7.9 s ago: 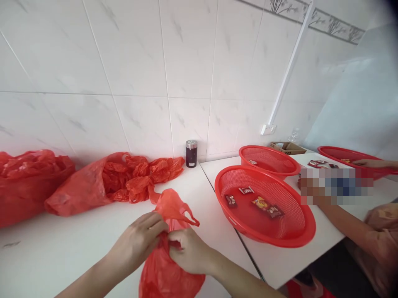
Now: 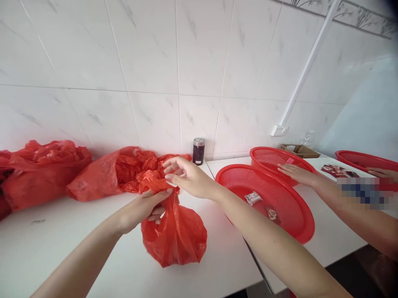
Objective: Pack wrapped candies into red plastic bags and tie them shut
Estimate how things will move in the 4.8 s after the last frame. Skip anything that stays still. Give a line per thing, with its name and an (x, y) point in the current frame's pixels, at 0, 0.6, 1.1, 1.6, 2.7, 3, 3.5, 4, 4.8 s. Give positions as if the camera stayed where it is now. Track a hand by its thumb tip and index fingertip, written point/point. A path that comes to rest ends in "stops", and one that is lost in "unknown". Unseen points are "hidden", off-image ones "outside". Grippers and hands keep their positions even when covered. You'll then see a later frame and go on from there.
red plastic bag: (174, 228) (167, 218) (172, 236) (172, 238) (175, 239) (175, 240) (176, 241) (181, 237) (179, 233)
left hand: (175, 189)/(162, 206) (169, 208)/(168, 208) (170, 214)/(173, 210) (169, 220)/(177, 204) (158, 241)/(167, 222) (161, 238)/(167, 223) (159, 235)/(164, 239) (170, 241)/(179, 221) (172, 234)/(183, 228)
right hand: (165, 182)/(162, 173) (180, 196)/(176, 194) (178, 199)/(172, 200) (185, 201)/(181, 203) (193, 207)/(189, 209) (195, 206)/(192, 205) (197, 228)/(195, 230) (189, 208)/(194, 205) (190, 184)/(186, 193)

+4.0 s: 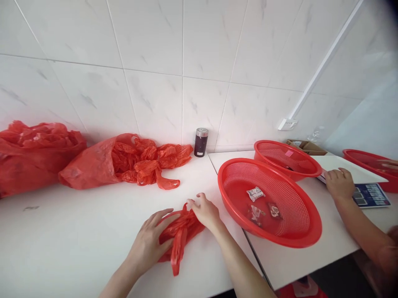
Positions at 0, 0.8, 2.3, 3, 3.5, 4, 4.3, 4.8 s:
red plastic bag: (180, 233) (180, 229) (169, 242) (173, 240) (172, 229) (171, 232) (166, 236) (174, 241)
left hand: (169, 236)/(179, 216) (171, 230)/(183, 224) (125, 224)/(132, 226) (161, 229)/(159, 203) (162, 223)/(160, 197) (129, 213)/(131, 200) (142, 195)/(149, 201) unknown
right hand: (189, 203)/(195, 199) (192, 178)/(187, 187) (188, 200)/(189, 213) (174, 227)/(179, 227) (174, 219)/(179, 219) (198, 187)/(198, 201) (146, 212)/(150, 220) (164, 181)/(166, 193)

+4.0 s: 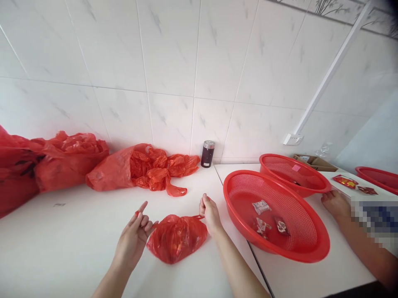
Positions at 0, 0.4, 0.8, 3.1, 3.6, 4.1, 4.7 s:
red plastic bag: (178, 238) (173, 240) (181, 244) outside hidden hidden hidden
red plastic bag: (160, 180) (160, 180) (160, 180) (155, 181) (188, 191) (202, 206) (183, 227)
left hand: (145, 212)/(146, 201) (160, 194)/(165, 201) unknown
right hand: (205, 193)/(204, 207) (163, 208)/(166, 216) (179, 183)/(179, 194) (170, 200)/(166, 198) unknown

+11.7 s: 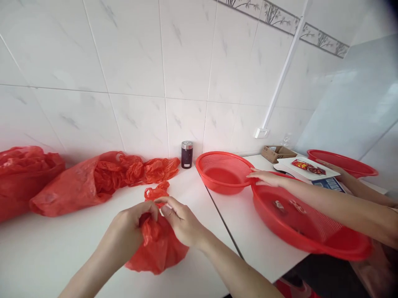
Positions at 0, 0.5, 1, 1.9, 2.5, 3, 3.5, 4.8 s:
red plastic bag: (158, 244) (153, 272) (149, 266) (154, 254) (154, 239) (151, 248) (145, 254) hidden
left hand: (145, 229)/(155, 226) (139, 242)/(148, 227) (125, 251)/(131, 255) (122, 260)/(134, 247) (128, 237)/(135, 234) (128, 239)/(132, 241) unknown
right hand: (162, 207)/(154, 202) (174, 208)/(175, 221) (175, 219)/(173, 226) (176, 217)/(177, 220) (175, 208)/(176, 209) (179, 205)/(179, 207) (183, 202)/(180, 206) (180, 205)/(183, 204)

